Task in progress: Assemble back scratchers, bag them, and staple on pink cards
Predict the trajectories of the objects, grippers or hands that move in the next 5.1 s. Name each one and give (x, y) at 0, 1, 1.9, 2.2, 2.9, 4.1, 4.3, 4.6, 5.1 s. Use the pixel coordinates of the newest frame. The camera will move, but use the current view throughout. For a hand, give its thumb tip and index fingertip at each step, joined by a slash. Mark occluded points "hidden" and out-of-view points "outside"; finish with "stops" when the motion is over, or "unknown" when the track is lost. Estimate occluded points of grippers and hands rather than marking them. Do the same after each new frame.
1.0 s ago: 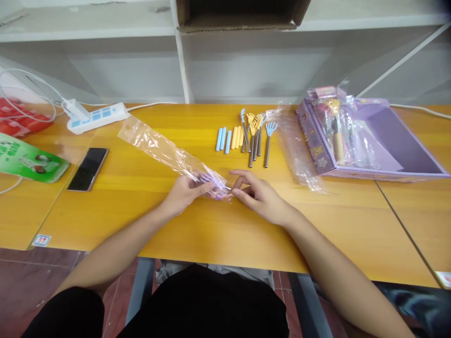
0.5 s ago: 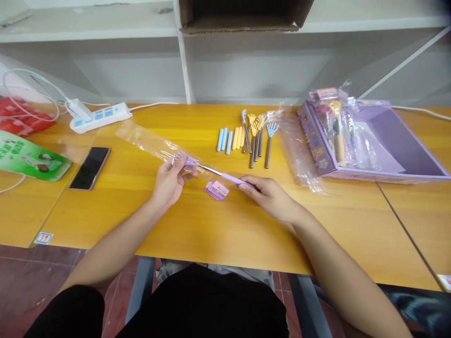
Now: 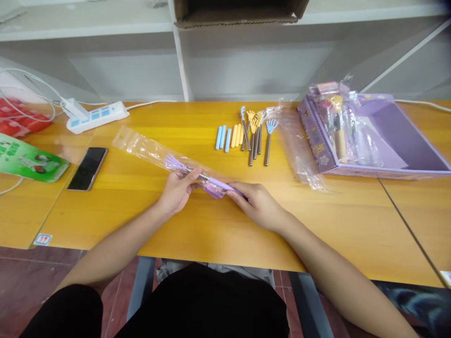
purple back scratcher: (202, 177) (193, 170) (199, 167) (202, 168) (208, 193) (217, 254) stops
clear plastic sleeve bag: (166, 159) (188, 166) (194, 158) (198, 162) (202, 184) (215, 249) stops
pink header card: (214, 191) (214, 191) (214, 191) (214, 191) (214, 191) (228, 181) (229, 178) (237, 198) (226, 186)
left hand: (201, 168)/(200, 172) (214, 181)/(216, 183) (227, 209)/(225, 197) (226, 212)/(225, 198) (199, 170)/(199, 166) (221, 193)/(221, 205) (220, 192)/(219, 204) (214, 185)/(220, 200) (224, 199)/(225, 202)
right hand: (227, 192)/(222, 195) (220, 213)/(226, 188) (222, 203)/(226, 200) (222, 207)/(227, 193) (228, 233)/(223, 220) (230, 183)/(234, 188) (233, 179)/(235, 184) (237, 200)/(242, 205) (233, 191)/(229, 192)

